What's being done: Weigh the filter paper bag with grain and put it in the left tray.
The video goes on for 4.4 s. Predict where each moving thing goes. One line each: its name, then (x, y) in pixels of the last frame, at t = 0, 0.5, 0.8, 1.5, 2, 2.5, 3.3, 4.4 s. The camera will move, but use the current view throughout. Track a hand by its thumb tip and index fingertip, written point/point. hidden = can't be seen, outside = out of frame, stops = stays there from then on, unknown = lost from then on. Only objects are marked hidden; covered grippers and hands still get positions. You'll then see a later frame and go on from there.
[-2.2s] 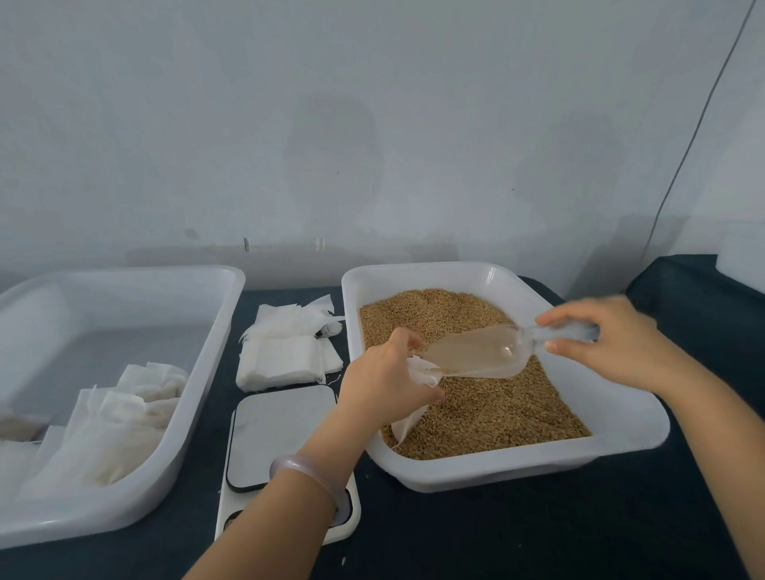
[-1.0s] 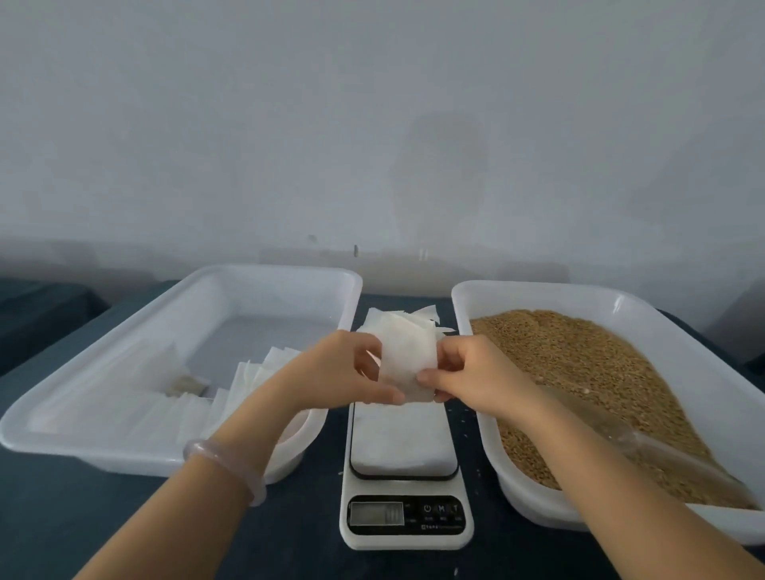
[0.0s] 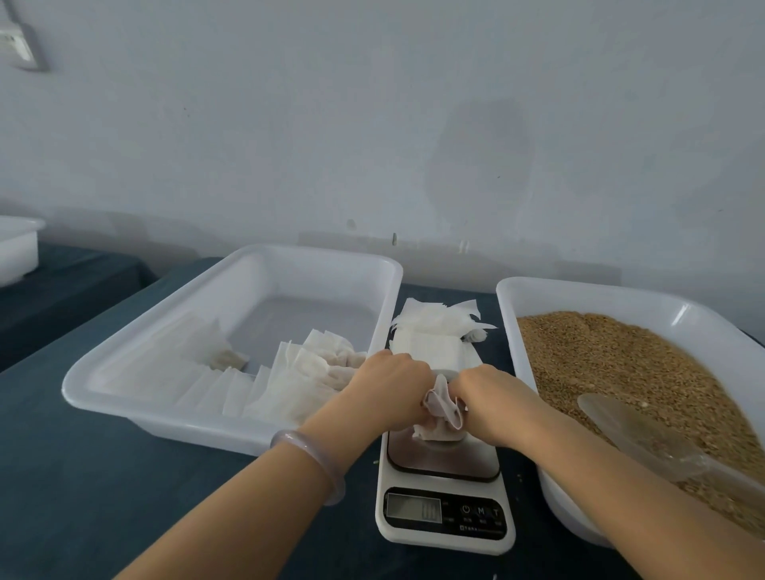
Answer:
clear plastic scoop: (663, 452) (663, 452) (663, 452) (663, 452) (663, 452) (663, 452) (663, 452) (671, 437)
white filter paper bag: (441, 409) (440, 408) (445, 400) (445, 400) (445, 402) (446, 395) (491, 375) (489, 353)
left hand: (433, 402)/(415, 394) (435, 405)/(413, 394) (438, 410)/(422, 393) (443, 394)/(438, 373) (430, 374)/(424, 380) (445, 371)/(428, 371) (496, 452)/(525, 411) (515, 409)/(499, 372)
right hand: (465, 405)/(472, 414) (444, 417)/(463, 420) (440, 422)/(436, 372) (442, 421)/(446, 350) (439, 405)/(445, 369) (443, 385)/(460, 388) (504, 349)/(501, 360) (713, 427)/(692, 396)

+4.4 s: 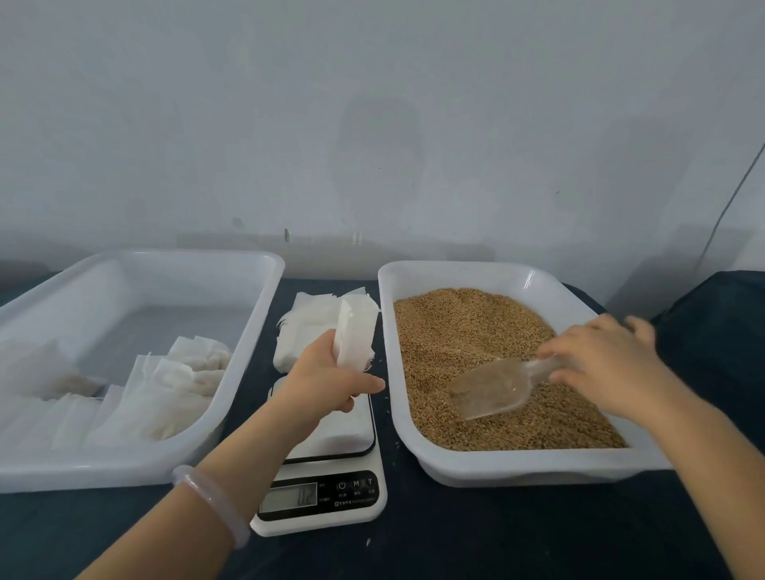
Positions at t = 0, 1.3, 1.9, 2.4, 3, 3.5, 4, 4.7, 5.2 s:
clear plastic scoop: (508, 384) (580, 306) (528, 286) (523, 267) (510, 275) (472, 376) (467, 386) stops
white filter paper bag: (355, 335) (445, 326) (442, 328) (440, 323) (400, 317) (319, 314) (315, 335) (315, 390) (315, 392)
left hand: (381, 383)/(367, 352) (433, 359)/(424, 332) (452, 358)/(431, 331) (470, 351)/(443, 329) (431, 333)/(414, 318) (326, 288)/(369, 300) (330, 339)/(337, 311) (314, 387)/(291, 381) (315, 390)/(296, 384)
right hand: (537, 370)/(523, 347) (640, 313)/(637, 287) (574, 262)/(566, 241) (573, 237)/(552, 208) (564, 266)/(559, 242) (490, 374)/(494, 348) (306, 353)/(311, 343) (325, 391)/(340, 391) (324, 396)/(340, 392)

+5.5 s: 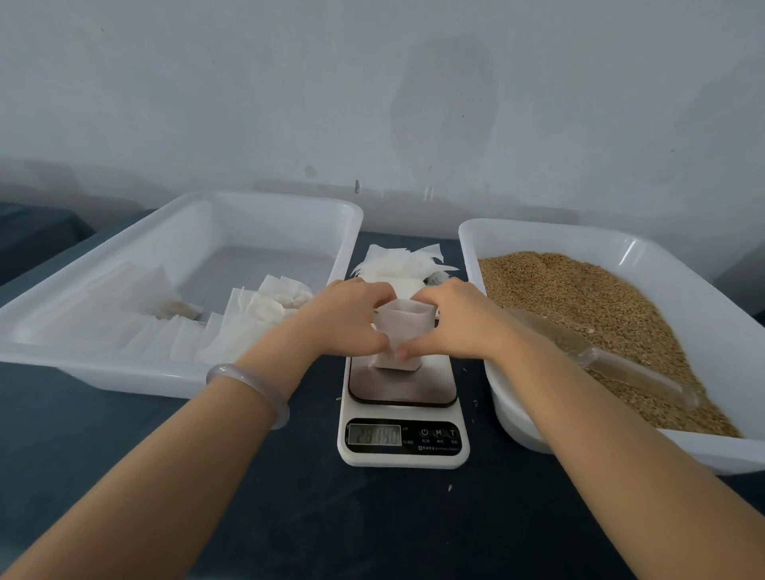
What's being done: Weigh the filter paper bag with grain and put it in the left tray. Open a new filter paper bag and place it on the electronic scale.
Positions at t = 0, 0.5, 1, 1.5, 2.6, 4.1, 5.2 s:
white filter paper bag: (400, 332) (402, 331) (402, 331) (402, 331) (300, 277) (265, 307) hidden
left hand: (386, 332)/(387, 314) (383, 324)/(393, 310) (383, 321)/(395, 309) (390, 320)/(396, 310) (298, 273)/(283, 279) (239, 265)/(246, 268) (355, 263)/(361, 264)
right hand: (392, 355)/(410, 325) (388, 348)/(395, 302) (388, 344)/(397, 300) (388, 344)/(396, 305) (301, 270)/(299, 266) (279, 273)/(264, 265) (399, 300)/(401, 303)

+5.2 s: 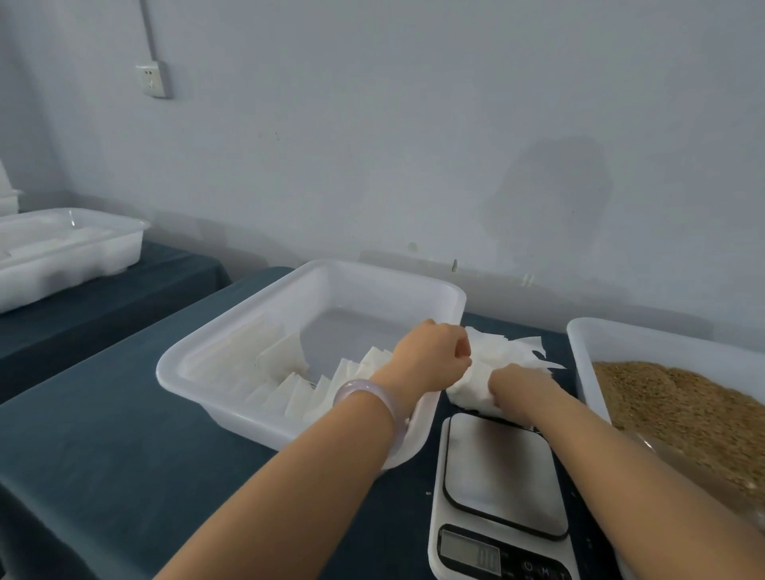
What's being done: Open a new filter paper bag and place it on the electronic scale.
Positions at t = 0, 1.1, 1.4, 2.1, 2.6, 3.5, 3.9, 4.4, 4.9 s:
white filter paper bag: (480, 383) (518, 349) (524, 379) (510, 407) (499, 423) (505, 405) (512, 419) (513, 442) (522, 443)
left hand: (460, 351)/(465, 352) (507, 373)/(510, 361) (499, 379)/(503, 370) (528, 380)/(513, 347) (547, 385)/(525, 352) (520, 432)/(538, 421) (507, 460)/(548, 466) (516, 473)/(546, 492) (519, 494)/(539, 485)
right hand: (498, 395)/(501, 398) (542, 332)/(544, 327) (543, 363)/(547, 347) (524, 376)/(518, 347) (534, 405)/(531, 396) (535, 380)/(533, 390) (543, 397)/(530, 401) (547, 444)/(522, 436) (550, 453)/(530, 428)

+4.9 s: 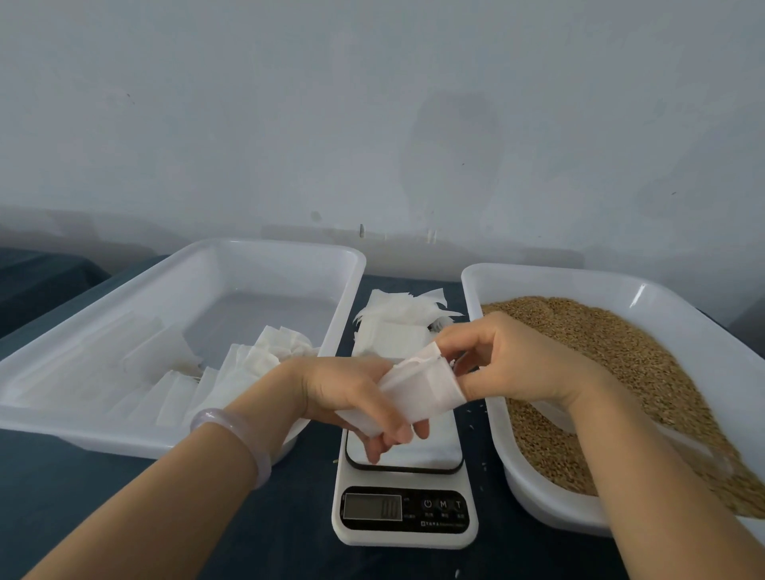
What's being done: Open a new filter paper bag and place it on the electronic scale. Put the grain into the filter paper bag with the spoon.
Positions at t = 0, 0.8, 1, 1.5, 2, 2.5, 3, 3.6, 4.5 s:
clear plastic scoop: (663, 438) (589, 391) (614, 388) (589, 401) (700, 367) (699, 345) (665, 349) (666, 343) (651, 352)
white filter paper bag: (406, 392) (394, 336) (394, 335) (393, 339) (553, 352) (569, 363) (562, 380) (565, 381) (558, 383)
left hand: (406, 442)/(425, 428) (410, 361)/(424, 365) (415, 385)/(413, 370) (428, 354)/(434, 349) (582, 393)/(541, 348) (607, 402)/(558, 353) (611, 402)/(559, 356) (615, 404)/(554, 362) (601, 403)/(550, 364)
right hand: (431, 396)/(413, 376) (653, 417)/(638, 381) (683, 390)/(658, 355) (626, 405)/(611, 380) (763, 388)/(740, 353) (754, 338)/(740, 304) (709, 325)/(676, 286) (700, 306)/(668, 273) (674, 341)/(667, 311)

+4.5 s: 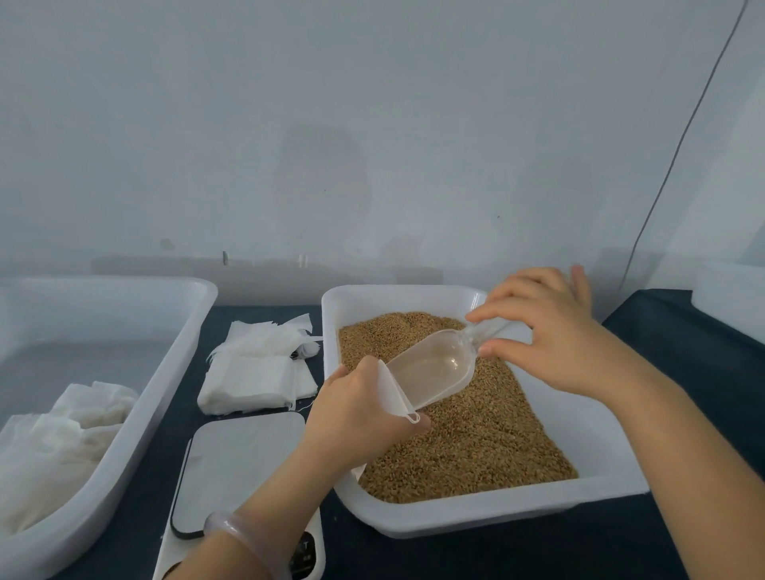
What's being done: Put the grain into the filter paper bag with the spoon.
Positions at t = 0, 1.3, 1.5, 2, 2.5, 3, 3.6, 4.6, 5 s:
clear plastic scoop: (448, 359) (481, 393) (475, 387) (468, 374) (457, 359) (450, 350) (446, 351) (463, 390) (470, 349)
left hand: (429, 408)/(388, 379) (406, 391)/(384, 369) (405, 392)/(385, 369) (397, 393)/(386, 377) (409, 400)/(385, 379) (425, 403)/(394, 381) (424, 398)/(386, 378) (407, 395)/(384, 381) (409, 399)/(384, 385)
right hand: (472, 345)/(464, 320) (505, 381)/(498, 362) (501, 378)/(495, 358) (500, 367)/(491, 344) (484, 344)/(478, 321) (472, 330)/(458, 300) (474, 334)/(461, 300) (480, 381)/(479, 361) (504, 342)/(500, 319)

